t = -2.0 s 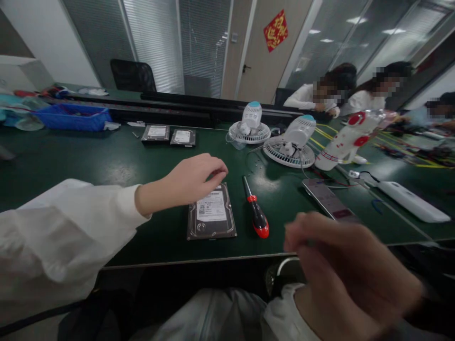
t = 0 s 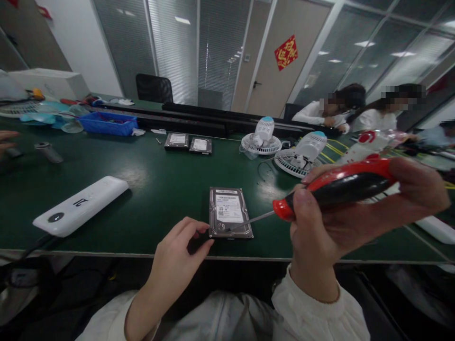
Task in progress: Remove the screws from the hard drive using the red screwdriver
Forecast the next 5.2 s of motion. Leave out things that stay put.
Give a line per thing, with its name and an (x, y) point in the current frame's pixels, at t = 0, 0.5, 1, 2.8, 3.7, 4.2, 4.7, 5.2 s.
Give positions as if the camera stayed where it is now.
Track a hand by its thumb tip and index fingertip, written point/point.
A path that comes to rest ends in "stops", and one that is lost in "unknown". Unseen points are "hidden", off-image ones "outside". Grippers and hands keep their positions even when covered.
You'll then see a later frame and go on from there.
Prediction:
red and black screwdriver: (323, 191) (267, 190) (259, 189) hidden (241, 174) (242, 176) (244, 176) (246, 164)
hard drive with white label: (230, 212) (230, 212) (230, 212) (230, 212) (230, 212) (230, 212) (230, 212) (235, 199)
left hand: (209, 237)/(209, 231) (210, 235)/(212, 235) (210, 234)/(212, 236) (212, 236)/(210, 237) (211, 235)/(209, 238) (211, 235)/(209, 237) (211, 234)/(209, 237) (218, 219)/(217, 220)
right hand: (302, 186)/(370, 158) (250, 193)/(283, 166) (243, 194)/(270, 167) unknown

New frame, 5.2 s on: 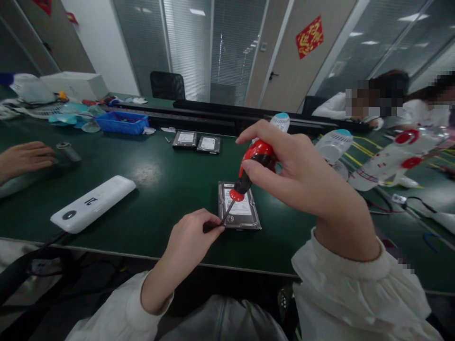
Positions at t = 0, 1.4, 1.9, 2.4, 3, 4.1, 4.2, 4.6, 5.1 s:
red and black screwdriver: (249, 172) (251, 156) (242, 167) (230, 170) (241, 161) (242, 159) stops
hard drive with white label: (238, 206) (242, 197) stops
left hand: (220, 224)/(219, 226) (223, 214)/(224, 213) stops
right hand: (244, 166)/(236, 150) (242, 155)/(242, 143) (238, 153)/(245, 160) (222, 182)/(231, 165) (228, 167)/(240, 157) (229, 165)/(241, 156) (230, 165)/(241, 155) (230, 164)/(243, 155) (229, 163)/(245, 154)

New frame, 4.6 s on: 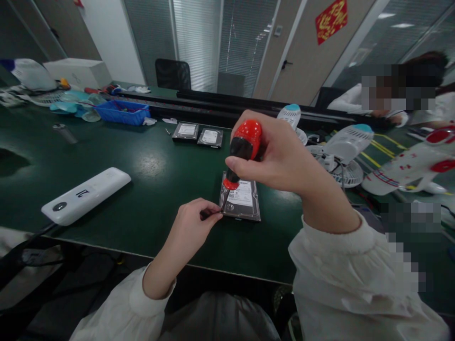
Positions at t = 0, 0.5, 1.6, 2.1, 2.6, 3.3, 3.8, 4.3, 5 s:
right hand: (224, 160)/(240, 150) (223, 159)/(243, 149) (227, 160)/(234, 137) (232, 137)/(242, 140) (232, 138)/(240, 134) (232, 141)/(232, 133) (237, 143)/(228, 129) (238, 139)/(230, 123) (241, 139)/(234, 129)

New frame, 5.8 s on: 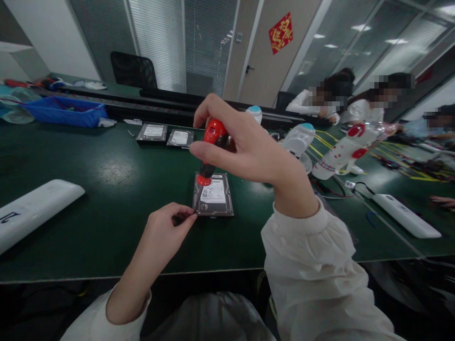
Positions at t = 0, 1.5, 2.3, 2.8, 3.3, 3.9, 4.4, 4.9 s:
right hand: (198, 145)/(199, 135) (203, 144)/(198, 135) (198, 140)/(187, 125) (197, 139)/(193, 128) (202, 142)/(194, 126) (199, 139)/(201, 133) (202, 146)/(203, 135) (206, 149)/(199, 134)

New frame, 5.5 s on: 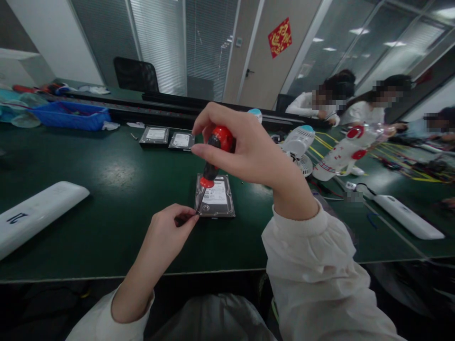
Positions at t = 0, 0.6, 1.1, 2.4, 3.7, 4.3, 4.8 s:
red and black screwdriver: (213, 162) (215, 161) (212, 160) (206, 160) (212, 161) (376, 156) (407, 193)
left hand: (198, 214)/(196, 214) (197, 214)/(196, 214) (198, 214)/(196, 214) (197, 214)/(196, 214) (196, 214)/(196, 214) (197, 214)/(197, 218) (249, 189)/(249, 189)
right hand: (199, 147)/(197, 139) (207, 146)/(199, 139) (204, 146)/(197, 140) (207, 148)/(189, 140) (201, 149)/(191, 140) (361, 124)/(398, 97) unknown

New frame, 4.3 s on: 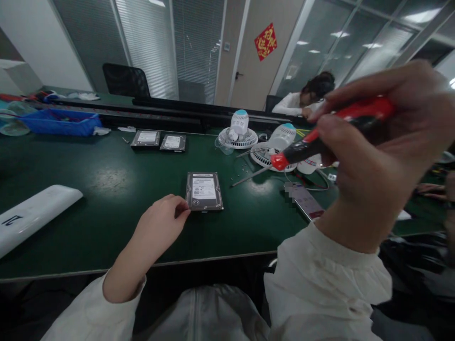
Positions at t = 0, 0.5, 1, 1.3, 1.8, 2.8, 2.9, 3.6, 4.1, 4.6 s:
red and black screwdriver: (313, 142) (342, 171) (367, 195) (351, 173) (269, 140) (253, 161) (253, 161) (252, 163) stops
left hand: (187, 209)/(188, 212) (235, 183)/(236, 184) (242, 172)/(237, 170) (217, 171)/(214, 177) (222, 214)/(216, 199) (222, 209)/(221, 209) stops

